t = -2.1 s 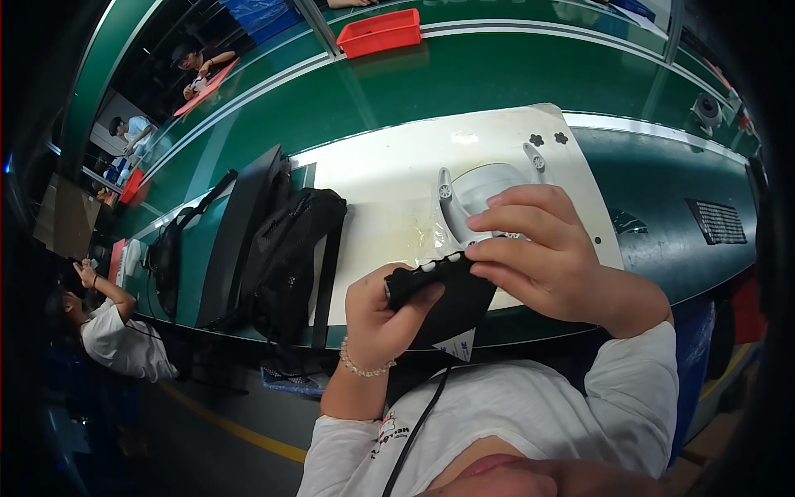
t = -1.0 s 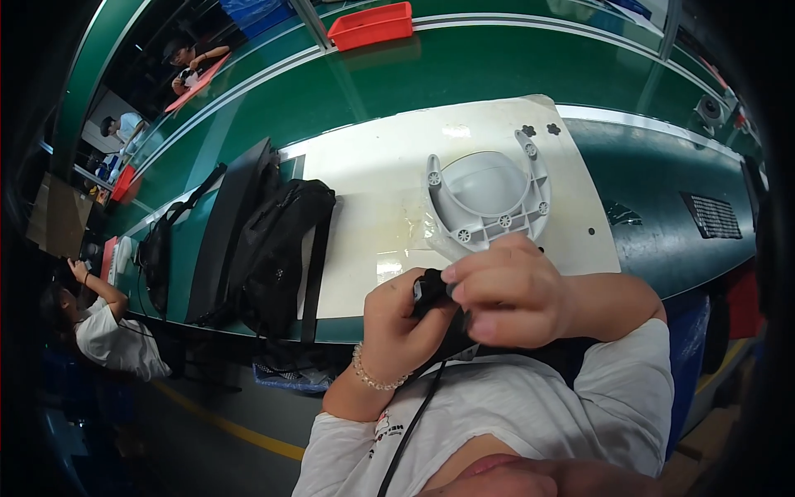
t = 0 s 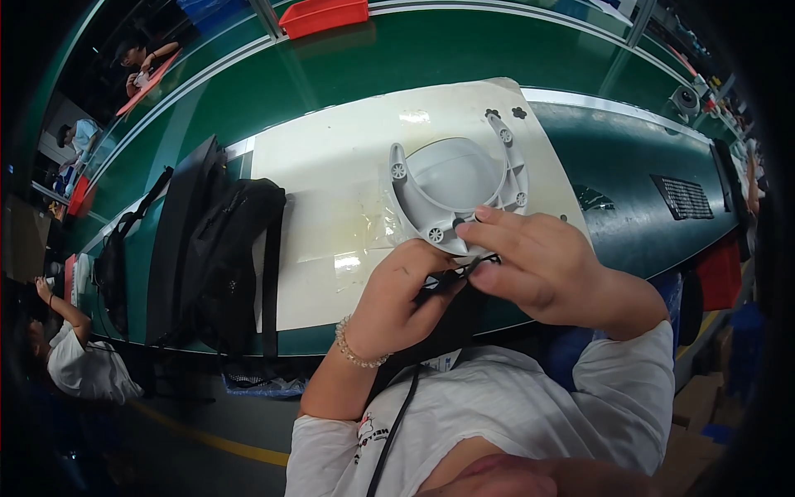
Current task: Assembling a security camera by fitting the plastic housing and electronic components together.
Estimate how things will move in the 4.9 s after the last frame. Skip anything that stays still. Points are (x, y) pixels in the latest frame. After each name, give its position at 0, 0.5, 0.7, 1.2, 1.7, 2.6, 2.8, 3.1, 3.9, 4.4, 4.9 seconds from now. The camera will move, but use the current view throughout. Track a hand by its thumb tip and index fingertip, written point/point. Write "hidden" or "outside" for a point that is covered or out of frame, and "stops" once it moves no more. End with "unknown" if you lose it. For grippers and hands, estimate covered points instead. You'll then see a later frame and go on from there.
black adhesive pad sheet: (457, 311) (469, 305) (470, 306) (472, 307) (468, 313) (472, 308) (474, 306) (476, 305) (466, 327) (450, 328) (452, 322)
small round black pad: (458, 224) (484, 212) stops
small round black pad: (501, 149) (500, 170) (509, 194) (517, 183) (479, 240) (493, 240) stops
small round black pad: (485, 209) (489, 239) (492, 238) (491, 239) (503, 222) (522, 195) stops
small round black pad: hidden hidden hidden hidden hidden hidden hidden hidden hidden (458, 270) (465, 305)
right hand: (507, 255)/(479, 258) (506, 245)/(506, 178) (513, 249)/(508, 201) (511, 243)/(516, 190) (521, 268)/(494, 245) (534, 201)/(535, 194) (537, 200)/(537, 195) (548, 221)/(537, 201) (478, 288)/(472, 272) (462, 292)/(463, 285) (471, 310)/(469, 314)

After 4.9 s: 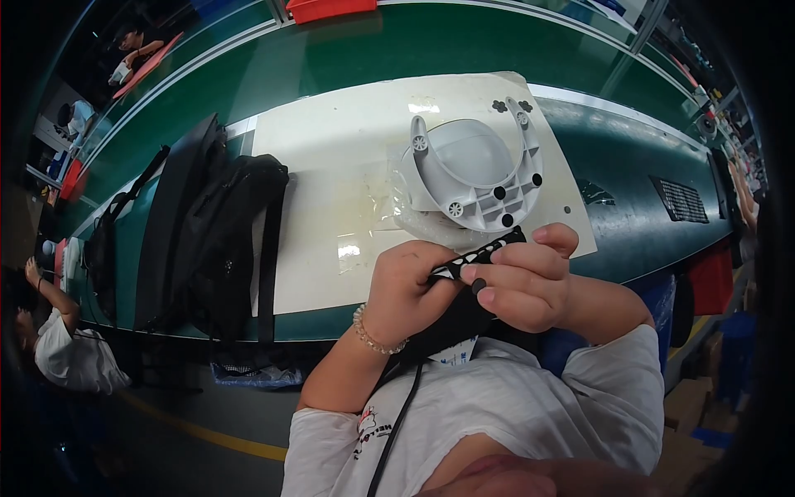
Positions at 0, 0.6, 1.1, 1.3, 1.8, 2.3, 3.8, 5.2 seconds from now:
black adhesive pad sheet: (462, 304) (475, 298) (468, 293) (464, 295) (459, 313) (465, 298) (470, 293) (464, 281)
white round camera housing with stand: (475, 166) (475, 166) (475, 166) (475, 166) (475, 166) (475, 166) (475, 166) (534, 30)
small round black pad: hidden hidden hidden (467, 208) (433, 204) (460, 210) (460, 210) hidden
small round black pad: hidden (488, 231) (474, 181) (468, 161) (449, 151) (431, 143) (423, 147) hidden
small round black pad: (478, 286) (489, 230) (496, 175) (498, 152) (436, 247) (423, 78) (523, 120) hidden
left hand: (453, 275)/(456, 262) (471, 273)/(451, 270) (463, 272)/(445, 265) (463, 265)/(441, 255) (460, 264)/(439, 253) (463, 263)/(443, 255) (460, 264)/(433, 265) (447, 275)/(428, 263)
right hand: (483, 291)/(484, 294) (496, 261)/(537, 243) (498, 298)/(507, 286) (492, 213)/(509, 160) (478, 255)/(451, 246) (446, 143)/(433, 81) (530, 114)/(530, 122) (508, 69)/(511, 69)

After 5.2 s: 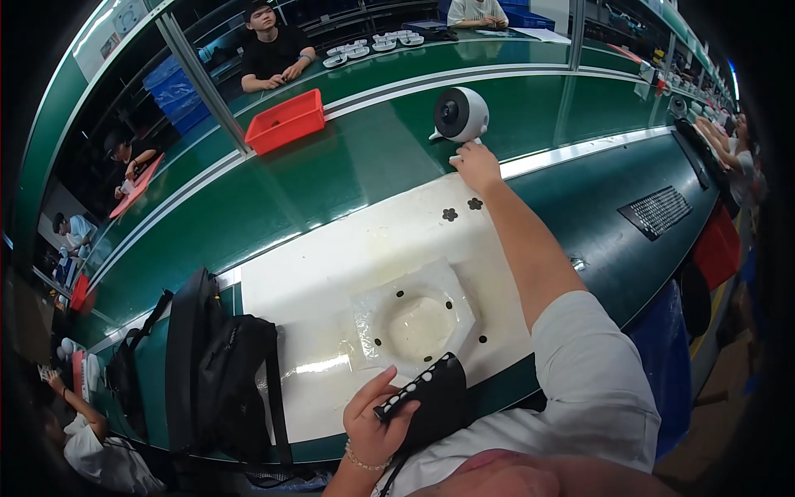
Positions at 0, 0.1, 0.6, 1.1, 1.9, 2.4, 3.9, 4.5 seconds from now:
black adhesive pad sheet: (432, 400) (431, 400) (416, 369) (391, 341) (393, 342) (396, 341) (380, 341) (380, 342)
white round camera housing with stand: (461, 117) (461, 116) (494, 116) stops
left hand: (417, 398)/(398, 393) (417, 399)/(398, 393) (398, 338)/(386, 320) (369, 290)/(365, 275) (371, 289)/(369, 289) (374, 289)/(372, 288) (358, 288)/(359, 286) (357, 289)/(358, 287)
right hand: (452, 158)/(456, 156) (455, 156)/(461, 151) (453, 179)/(460, 160) (458, 188)/(461, 171) (459, 188)/(461, 170) (459, 188)/(462, 170) (453, 192)/(456, 168) (449, 193)/(453, 168)

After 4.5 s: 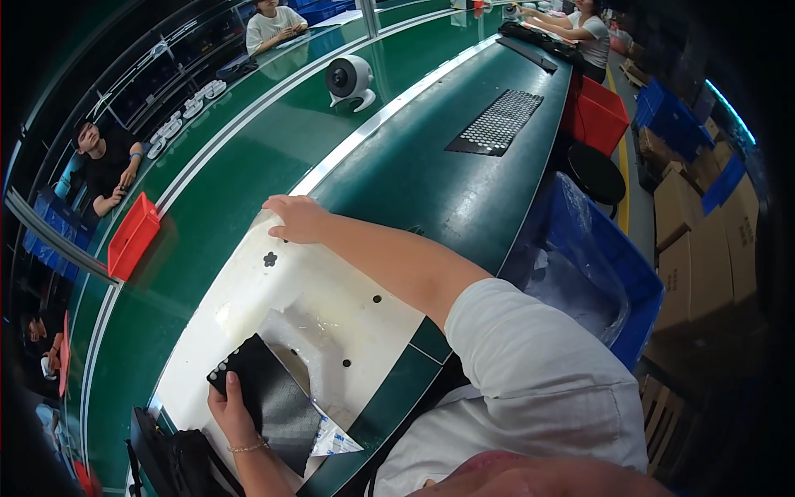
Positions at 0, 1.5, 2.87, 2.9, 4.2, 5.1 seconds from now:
right hand: (272, 234)/(267, 208) (266, 245)/(261, 218) (272, 226)/(267, 203) (274, 225)/(269, 201) (281, 212)/(282, 186) (283, 212)/(282, 185)

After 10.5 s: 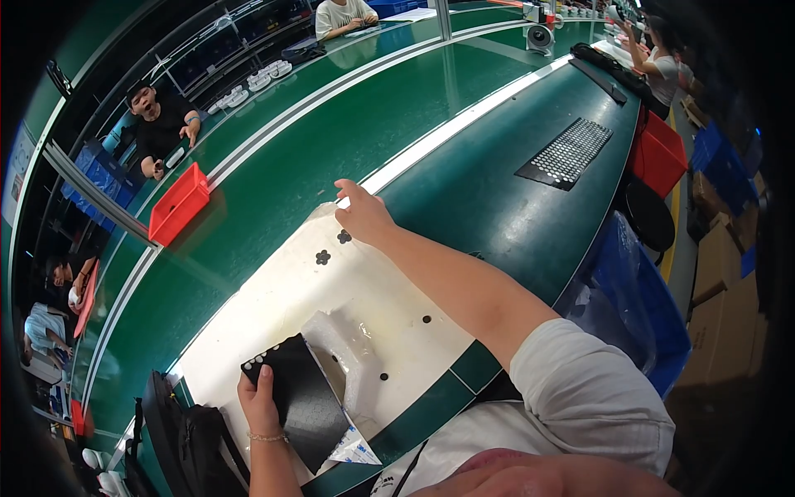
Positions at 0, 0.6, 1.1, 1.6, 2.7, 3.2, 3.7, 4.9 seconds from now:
right hand: (341, 212)/(340, 186) (341, 211)/(340, 186) (341, 211)/(339, 187) (341, 211)/(339, 187) (340, 212)/(339, 186) (341, 211)/(339, 187) (298, 197)/(290, 184) (619, 339)/(589, 351)

